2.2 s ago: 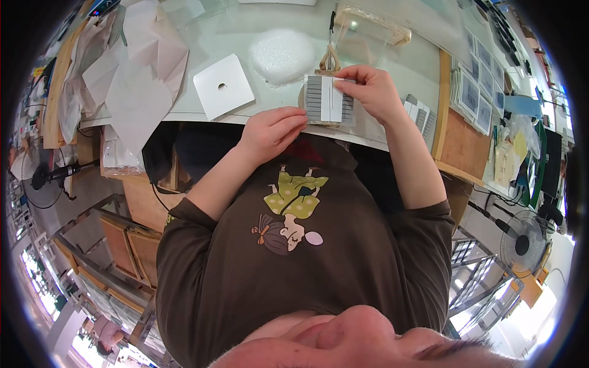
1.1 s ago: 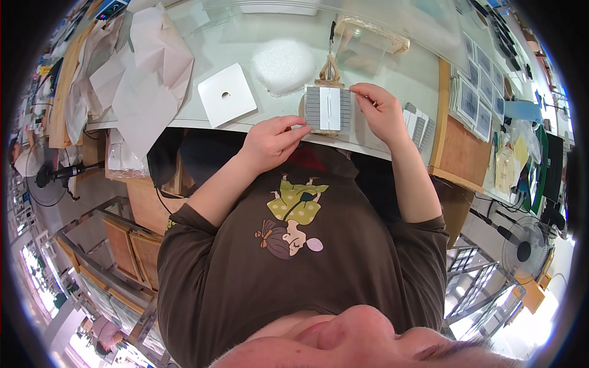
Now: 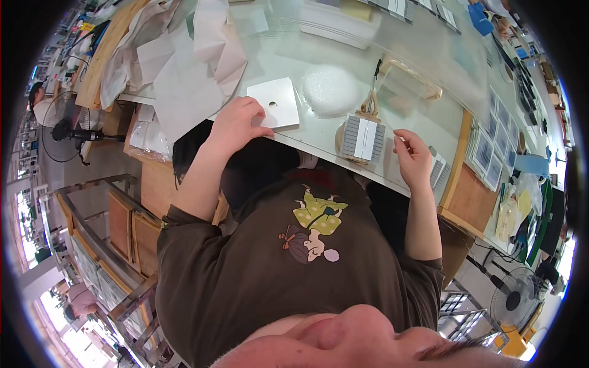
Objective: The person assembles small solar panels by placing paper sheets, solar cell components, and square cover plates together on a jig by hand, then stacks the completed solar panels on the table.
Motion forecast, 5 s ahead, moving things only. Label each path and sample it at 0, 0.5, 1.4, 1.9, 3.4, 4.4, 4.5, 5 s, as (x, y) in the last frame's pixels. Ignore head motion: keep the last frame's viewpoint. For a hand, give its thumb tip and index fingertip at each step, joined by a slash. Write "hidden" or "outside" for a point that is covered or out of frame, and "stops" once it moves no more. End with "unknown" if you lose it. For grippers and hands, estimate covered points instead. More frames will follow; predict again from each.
small solar cell panel: (364, 139) (364, 139) hidden hidden (357, 140) (399, 146) (451, 157) (498, 171)
white square cover with hole: (273, 104) (266, 74) (362, 137) (362, 138) hidden hidden hidden hidden
left hand: (264, 129)/(258, 114) (264, 106)/(260, 99) (348, 144)/(332, 147) (345, 146)/(337, 138) (333, 149)/(333, 157) (328, 119)/(321, 119) (325, 103)/(322, 101) (320, 98)/(316, 97)
right hand: (397, 140)/(396, 132) (384, 147)/(381, 138) (376, 152)/(381, 145) (374, 163)/(385, 147) (375, 156)/(383, 143) (411, 162)/(409, 161) (458, 174)/(455, 171) (493, 163)/(496, 165)

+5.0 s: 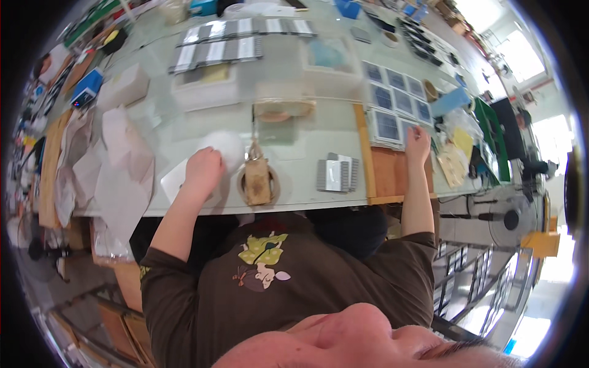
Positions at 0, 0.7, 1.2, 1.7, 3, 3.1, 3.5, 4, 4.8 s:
translucent film sheet: hidden (195, 159) (207, 160) (219, 179) (257, 182) stops
clear glass square: hidden (288, 116) (293, 108) (264, 187) (258, 182) stops
left hand: (219, 163)/(216, 163) (190, 164)/(194, 162) (198, 170)/(204, 168) (209, 186)/(219, 177) (251, 186)/(243, 192) (251, 186)/(243, 192) (254, 204)/(245, 196) (241, 212)/(241, 205) (242, 210)/(240, 206)
right hand: (406, 129)/(410, 128) (295, 121)/(304, 104) (311, 102)/(312, 99) (287, 186)/(291, 187) (277, 184)/(284, 168) (277, 184)/(284, 168) (286, 183)/(293, 174) (324, 182)/(333, 159) (342, 168)/(348, 159)

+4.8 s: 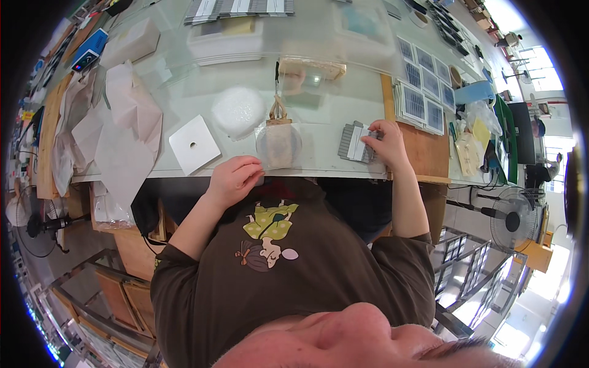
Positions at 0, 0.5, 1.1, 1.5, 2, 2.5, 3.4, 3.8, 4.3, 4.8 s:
small solar cell panel: (357, 143) (361, 140) (347, 125) (281, 146) (282, 145) (279, 146) (278, 144) (282, 145) stops
left hand: (260, 173)/(259, 169) (261, 171)/(259, 167) (260, 171)/(259, 168) (263, 172)/(261, 169) (263, 172)/(265, 167) (262, 172)/(265, 168) (256, 176)/(259, 170) (203, 170)/(190, 155) (197, 167)/(189, 152) (181, 155)/(180, 147)
right hand: (367, 139)/(373, 131) (372, 129)/(373, 124) (362, 119)/(361, 114) (290, 130)/(290, 126) (288, 128)/(289, 125) (310, 126)/(305, 120) (305, 128)/(301, 121) (318, 128)/(315, 122) (318, 133)/(316, 127) (315, 134)/(314, 128)

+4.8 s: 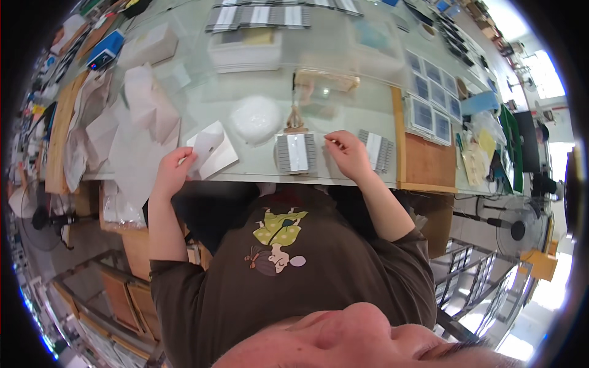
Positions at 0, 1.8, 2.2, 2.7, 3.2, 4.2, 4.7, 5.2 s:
white square cover with hole: (205, 147) (295, 152) (298, 154) hidden hidden hidden hidden hidden
left hand: (196, 161)/(195, 154) (286, 166)/(280, 159) (278, 154)/(283, 145) (269, 138)/(260, 138) (273, 172)/(277, 178) (276, 178)/(280, 180) stops
right hand: (328, 144)/(326, 138) (316, 168)/(321, 147) (321, 170)/(316, 161) (319, 166)/(324, 151) (315, 164)/(320, 149) stops

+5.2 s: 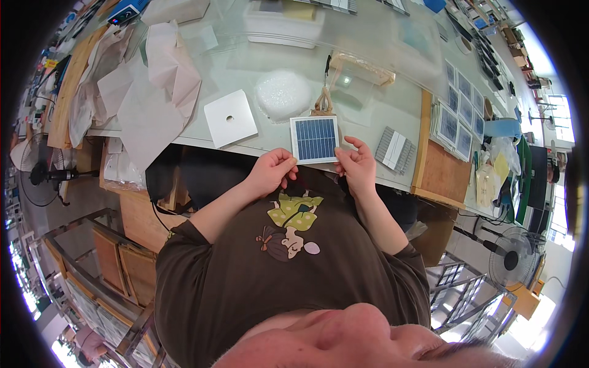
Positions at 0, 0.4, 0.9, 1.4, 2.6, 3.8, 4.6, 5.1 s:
small solar cell panel: (315, 140) (316, 138) (315, 139) (322, 139) (465, 146) stops
clear glass square: hidden hidden hidden hidden hidden hidden (369, 83) (378, 73)
left hand: (294, 160)/(294, 163) (293, 156)/(297, 161) (293, 157)/(295, 162) (300, 158)/(300, 165) (281, 113)/(279, 107) (341, 69)/(343, 35) (272, 107)/(276, 99) (269, 119)/(269, 110)
right hand: (338, 150)/(344, 139) (343, 148)/(345, 139) (337, 151)/(343, 140) (343, 148)/(345, 147) (356, 98)/(381, 71) (370, 100)/(375, 97) (380, 96)/(389, 78) (399, 71)/(402, 67)

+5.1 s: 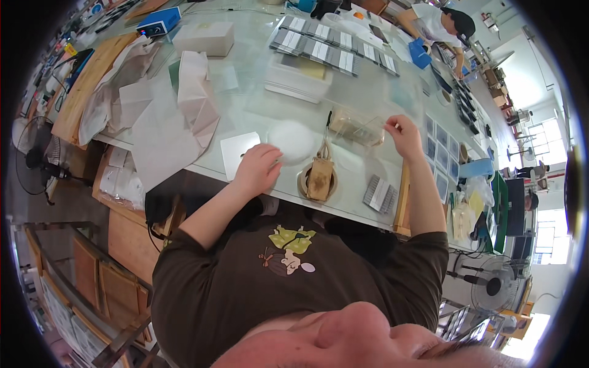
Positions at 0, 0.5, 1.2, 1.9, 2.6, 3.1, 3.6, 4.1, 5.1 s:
clear glass square: (370, 129) (331, 171) (323, 169) (318, 183) (320, 183) (317, 183) (317, 183) hidden hidden
translucent film sheet: hidden (269, 165) (320, 167) (317, 183) (320, 183) (316, 182) (316, 182) hidden hidden
small solar cell panel: (380, 194) (380, 194) (380, 194) (380, 194) (380, 194) (380, 196) (374, 193) (328, 185) (321, 183)
left hand: (278, 163)/(279, 155) (285, 149)/(282, 148) (309, 163)/(317, 166) (311, 183)/(298, 184) (308, 185)/(297, 180) (296, 201)/(301, 195) (290, 199)/(295, 192) (301, 202)/(304, 198) (297, 202)/(305, 198)
right hand: (387, 127)/(389, 124) (339, 181)/(342, 171) (334, 173)/(339, 159) (330, 187)/(343, 172) (341, 188)/(358, 172) (377, 199)/(388, 186) (379, 185)/(385, 180) (336, 176)/(334, 172) (346, 166)/(346, 160)

